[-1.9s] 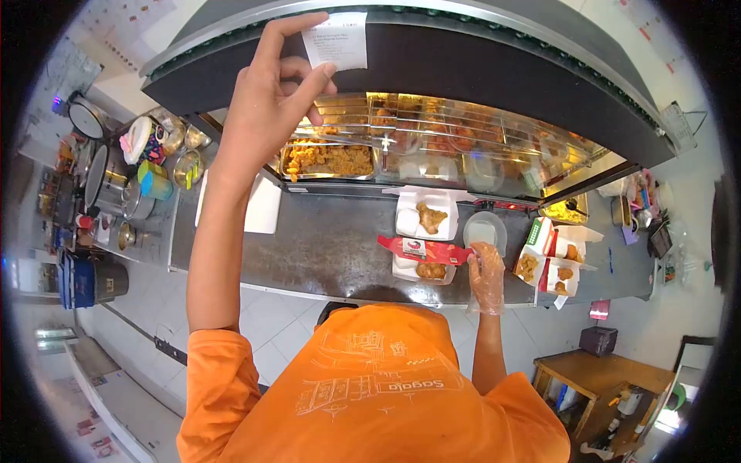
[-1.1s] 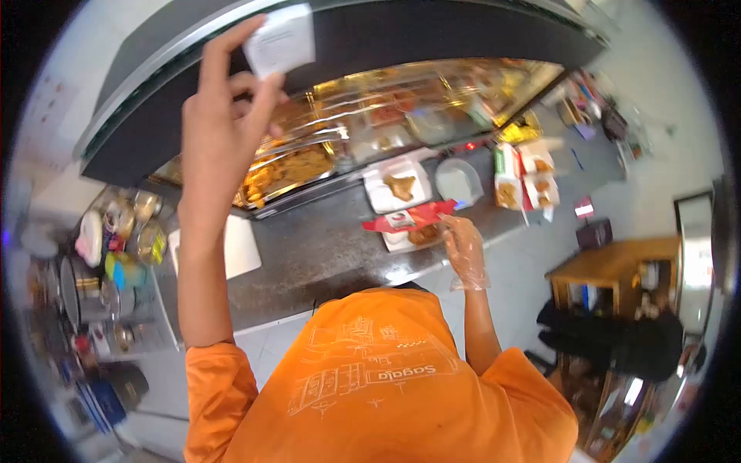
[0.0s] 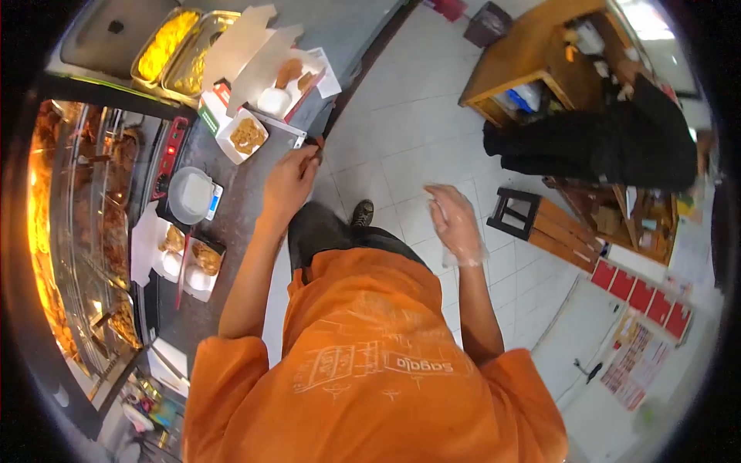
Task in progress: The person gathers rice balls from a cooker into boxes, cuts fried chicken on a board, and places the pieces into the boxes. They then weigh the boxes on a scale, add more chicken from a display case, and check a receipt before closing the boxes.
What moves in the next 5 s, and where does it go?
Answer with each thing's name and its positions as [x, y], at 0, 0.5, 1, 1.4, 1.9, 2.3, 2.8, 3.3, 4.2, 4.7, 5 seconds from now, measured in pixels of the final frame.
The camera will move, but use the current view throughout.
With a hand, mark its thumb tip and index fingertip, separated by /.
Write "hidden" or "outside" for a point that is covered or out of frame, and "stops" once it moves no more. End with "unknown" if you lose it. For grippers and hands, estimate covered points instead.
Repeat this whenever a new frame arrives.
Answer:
left hand: [313, 161]/[310, 148] [342, 114]/[329, 86] [353, 97]/[341, 73] [353, 98]/[336, 71] [356, 86]/[333, 64] [356, 86]/[333, 63] [360, 96]/[339, 70] stops
right hand: [430, 206]/[425, 193] [445, 178]/[440, 171] [440, 148]/[434, 144] [440, 142]/[435, 140] [439, 144]/[433, 142] stops

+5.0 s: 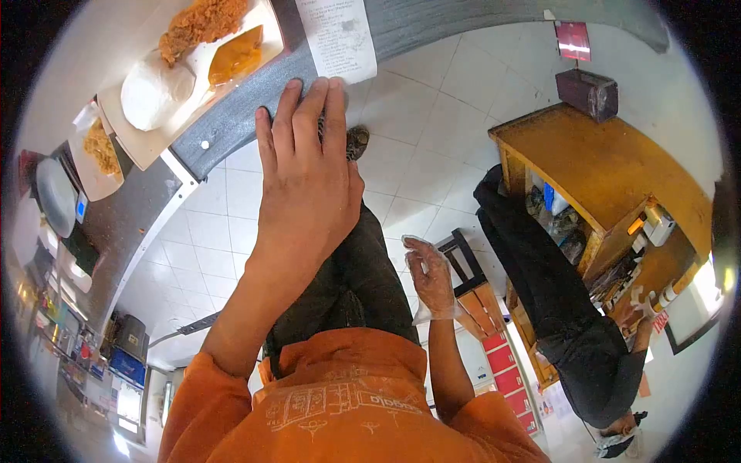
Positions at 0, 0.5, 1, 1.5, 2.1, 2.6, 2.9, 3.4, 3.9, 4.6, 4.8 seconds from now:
left hand: [342, 164]/[340, 83] [343, 167]/[334, 88] [307, 167]/[287, 90] [296, 194]/[270, 139] [281, 372]/[274, 370] [141, 417]/[141, 416] [107, 410]/[107, 406] unknown
right hand: [413, 254]/[409, 239] [412, 261]/[409, 247] [417, 268]/[415, 254] [402, 273]/[401, 258] [274, 297]/[296, 261] [117, 363]/[114, 347] [77, 357]/[74, 340] [44, 332]/[42, 316] [73, 331]/[70, 319] [84, 342]/[81, 331] [78, 336]/[76, 324]

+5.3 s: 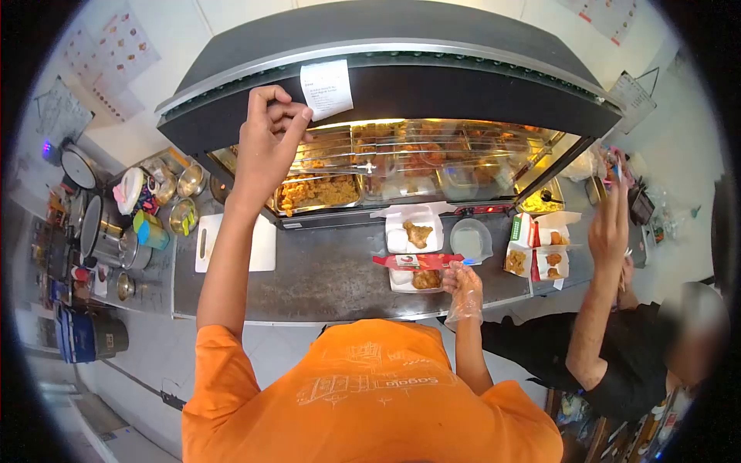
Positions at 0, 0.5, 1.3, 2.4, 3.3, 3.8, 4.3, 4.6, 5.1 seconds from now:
white paper order receipt: [326, 89] [326, 82] hidden [516, 88] [206, 113] [197, 118] [203, 117] stops
left hand: [306, 111]/[286, 102] [287, 89]/[282, 83] [381, 243]/[382, 241] [485, 105]/[514, 72] [188, 146]/[196, 100] [178, 157]/[177, 121] [212, 219]/[229, 203] [299, 186]/[338, 178] [480, 118]/[520, 104]
right hand: [458, 269]/[455, 265] [443, 260]/[440, 256] [453, 285]/[450, 281] [428, 281]/[423, 277] [371, 278]/[369, 275] [370, 316]/[370, 311] [375, 328]/[374, 324] [406, 337]/[404, 332] [460, 317]/[456, 312]

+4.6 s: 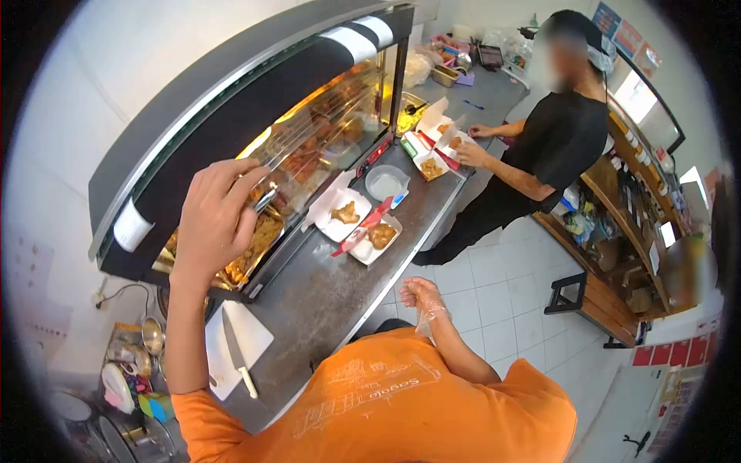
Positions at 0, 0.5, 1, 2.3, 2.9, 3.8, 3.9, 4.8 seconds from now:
white paper order receipt: [351, 43] [351, 43] [283, 76] [153, 196] stops
white paper order receipt: [375, 30] [375, 30] [375, 30] [348, 39] [225, 115] stops
left hand: [240, 204]/[262, 173] [318, 77]/[336, 50] [311, 67]/[318, 39] [345, 53]/[342, 28] [226, 141]/[211, 105] [132, 233]/[126, 202] [136, 233]/[128, 201] [149, 246]/[131, 201]
right hand: [409, 282]/[404, 282] [430, 234]/[424, 235] [443, 191]/[438, 192] [443, 194]/[436, 196] [414, 187]/[410, 190] [404, 266]/[401, 266] [395, 267]/[393, 267] [383, 290]/[379, 292]

